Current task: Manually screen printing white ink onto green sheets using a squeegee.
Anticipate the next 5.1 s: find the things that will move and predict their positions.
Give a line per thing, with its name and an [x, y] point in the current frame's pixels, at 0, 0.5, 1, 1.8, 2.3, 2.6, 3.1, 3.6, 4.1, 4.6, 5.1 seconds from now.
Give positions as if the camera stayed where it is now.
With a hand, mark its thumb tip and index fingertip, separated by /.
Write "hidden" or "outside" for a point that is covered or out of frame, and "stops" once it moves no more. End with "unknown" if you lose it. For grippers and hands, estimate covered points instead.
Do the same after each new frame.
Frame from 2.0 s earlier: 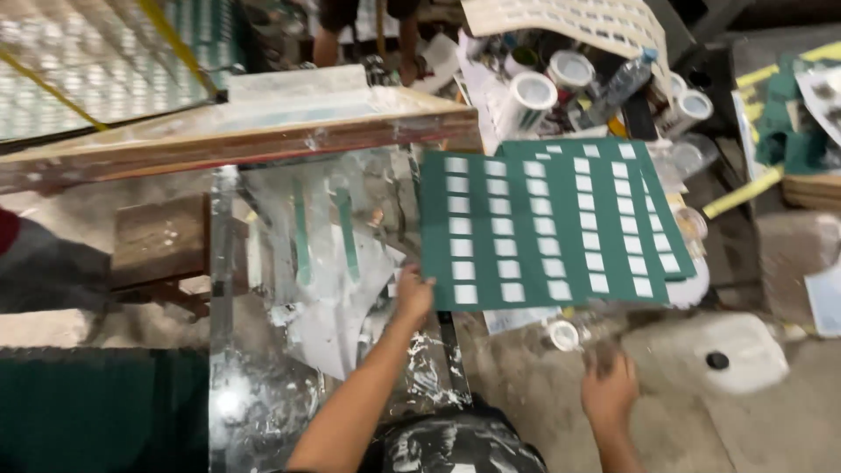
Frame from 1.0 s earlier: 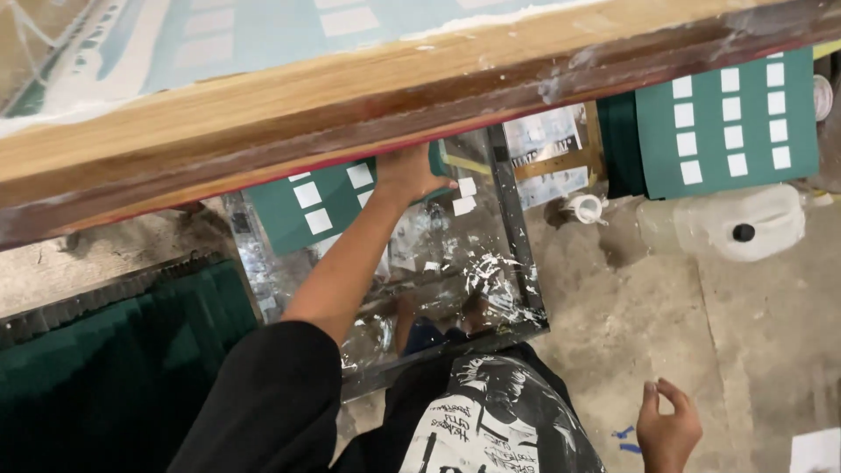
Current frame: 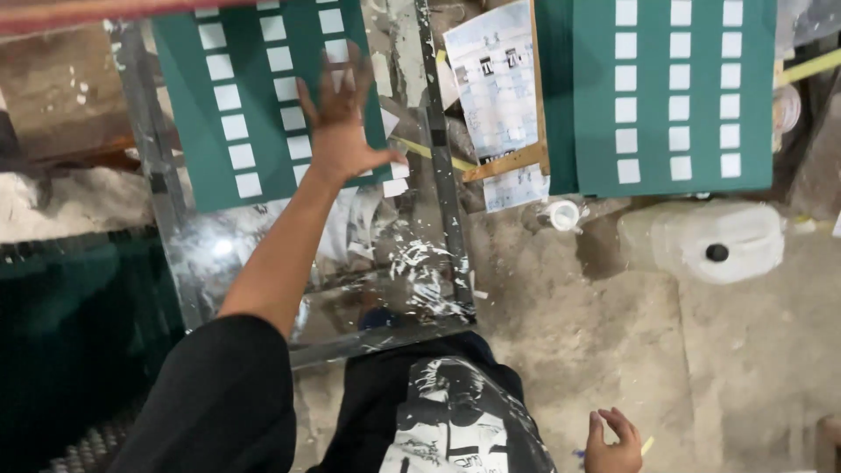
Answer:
wooden screen printing frame: [79, 11] [236, 70] [355, 116] [335, 81] [313, 77] [308, 110] [311, 88] [333, 73] [323, 74] outside [282, 102]
ink-covered squeegee: hidden hidden outside outside [313, 171] [319, 222] [320, 99] outside outside hidden hidden
green sheet with white squares: [273, 92] [245, 122] stops
green sheet with white squares: [675, 85] [678, 96] hidden hidden [598, 132] [598, 132] [598, 132] [598, 132] [598, 132] [598, 132] [590, 140]
right hand: [595, 417]/[604, 416] [737, 193]/[757, 177] outside outside [359, 187]/[354, 171] [351, 229]/[351, 199] [355, 119]/[353, 87] outside outside [747, 187]/[751, 194] [522, 418]/[536, 410]

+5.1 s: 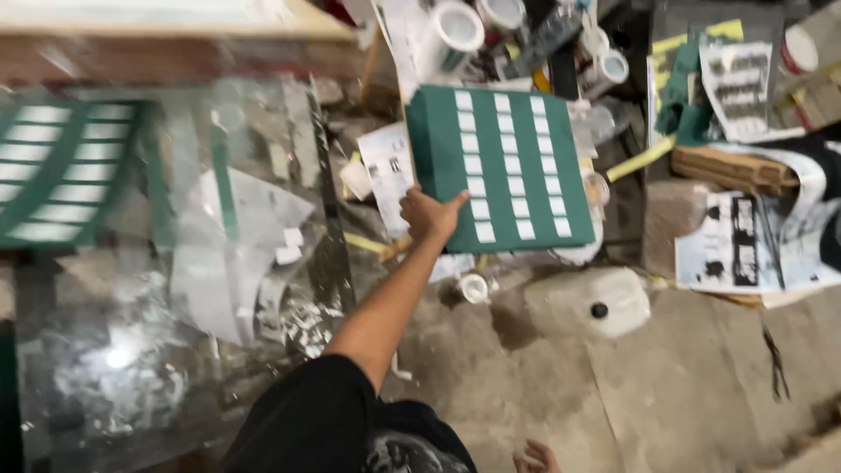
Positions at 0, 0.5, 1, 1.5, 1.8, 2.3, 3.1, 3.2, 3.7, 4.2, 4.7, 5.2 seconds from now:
wooden screen printing frame: [171, 33] [171, 33] [171, 33] [171, 33] [171, 33] [176, 84] [180, 124] [200, 128] [212, 112] [208, 113] [221, 131] [232, 161]
ink-covered squeegee: hidden hidden hidden hidden hidden hidden outside outside outside [202, 2] [217, 133] [234, 255]
green sheet with white squares: [506, 168] [379, 206] [258, 274] [256, 261] [255, 254] [216, 157] stops
left hand: [457, 189]/[421, 187] [295, 251]/[286, 240] [285, 251]/[237, 237] [370, 256]/[360, 224] [358, 253]/[338, 198] [94, 173]/[27, 146] [218, 312]/[134, 294] [226, 313]/[152, 298] [218, 308]/[158, 299] [216, 307]/[155, 300] [223, 308]/[151, 295] [227, 312]/[134, 309]
right hand: [514, 454]/[527, 443] [512, 383]/[515, 379] [531, 400]/[544, 388] [566, 446]/[583, 439] [560, 452]/[576, 447] [553, 385]/[569, 379] [277, 42]/outside [270, 43]/[255, 2] [286, 35]/[273, 18] [287, 40]/[268, 26] [297, 157]/[292, 143] [302, 257]/[297, 238]

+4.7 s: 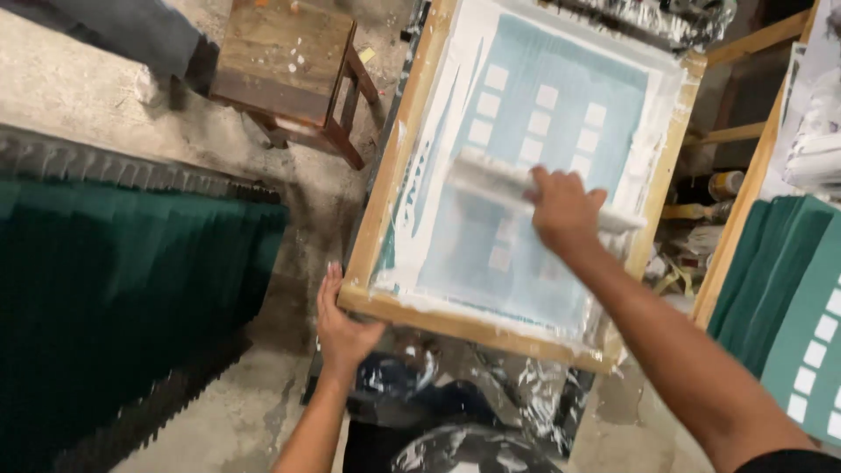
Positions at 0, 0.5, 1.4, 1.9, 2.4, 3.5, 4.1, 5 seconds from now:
wooden screen printing frame: [526, 171] [511, 213] [512, 166] [518, 134] [588, 179] [618, 249] stops
ink-covered squeegee: [545, 193] [508, 347] [548, 86] outside outside stops
green sheet with white squares: [808, 342] [808, 342] [808, 342] [808, 342] [808, 342] [759, 315] [693, 331] [398, 263]
left hand: [390, 307]/[336, 267] [389, 309]/[314, 272] [370, 298]/[322, 270] [373, 291]/[323, 260] [412, 342]/[318, 297] [643, 309]/[620, 295] [597, 300]/[598, 289] [518, 255]/[513, 224]
right hand: [532, 189]/[533, 171] [493, 301]/[495, 278] [538, 110]/[557, 76] [552, 36]/[574, 2] [771, 95]/[796, 84] [591, 461]/[609, 453] unknown

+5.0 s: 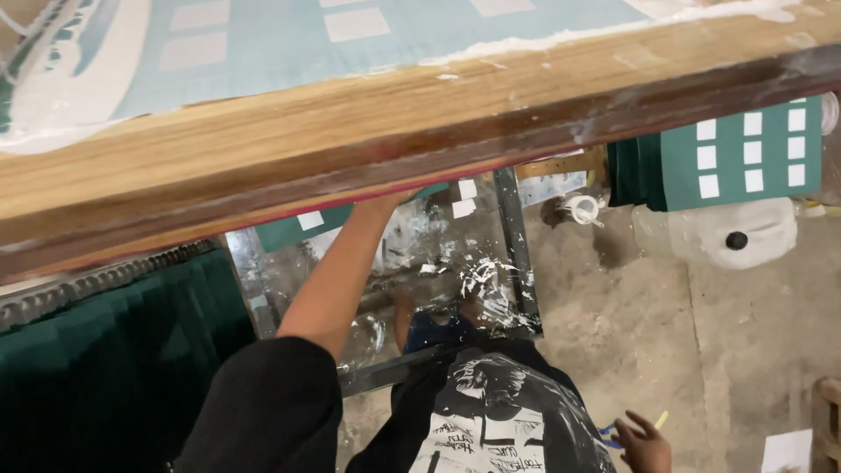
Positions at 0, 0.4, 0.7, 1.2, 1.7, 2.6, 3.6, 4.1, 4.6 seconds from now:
wooden screen printing frame: [368, 85] [368, 85] [368, 85] [368, 85] [388, 21] [407, 49] [373, 61] [379, 42] [364, 11]
ink-covered squeegee: outside outside outside outside outside outside [380, 176] outside outside
green sheet with white squares: [322, 221] [331, 205] [316, 176] [311, 62] hidden hidden hidden hidden hidden
left hand: [433, 170]/[422, 142] [446, 182]/[436, 144] [434, 184]/[418, 118] [83, 52]/outside [298, 226]/[178, 199] [331, 255]/[274, 233] [321, 229]/[238, 213] [307, 237]/[249, 221] [299, 236]/[239, 219]

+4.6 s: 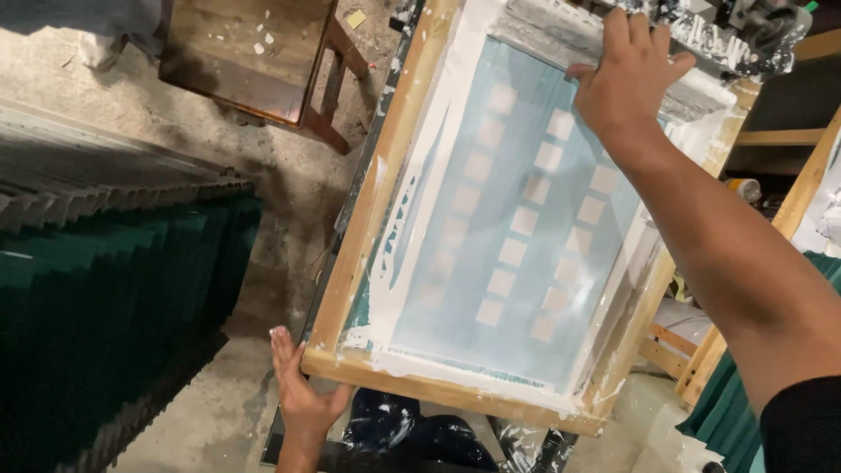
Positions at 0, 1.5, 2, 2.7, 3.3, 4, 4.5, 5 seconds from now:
wooden screen printing frame: [526, 217] [591, 14] [591, 14] [591, 14] [591, 14] [584, 177] [576, 344] [508, 141]
ink-covered squeegee: [615, 59] outside outside outside outside outside outside outside
green sheet with white squares: hidden [815, 429] [662, 401] [426, 370] [421, 304] [425, 178] stops
left hand: [353, 365]/[300, 340] [669, 370]/[650, 333] [508, 338]/[498, 332] [503, 339]/[477, 281] [532, 328]/[530, 254] [375, 202]/[294, 90] [341, 362]/[202, 315] [353, 328]/[293, 292]
right hand: [582, 70]/[611, 31] outside outside outside outside outside/[601, 466] [801, 235]/outside outside

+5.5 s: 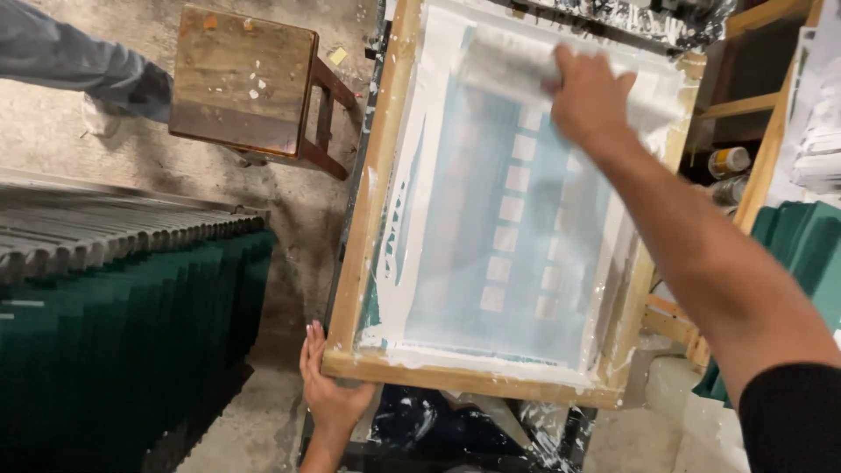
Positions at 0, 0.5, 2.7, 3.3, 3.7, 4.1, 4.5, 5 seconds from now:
wooden screen printing frame: [513, 197] [500, 314] hidden outside stops
ink-covered squeegee: [572, 81] [519, 365] outside outside hidden hidden hidden hidden
green sheet with white squares: outside outside outside [817, 400] [759, 405] [561, 373] [503, 396] [458, 375]
right hand: [554, 78]/[560, 59] [508, 323]/[505, 306] [817, 463]/[826, 465] outside outside outside outside outside

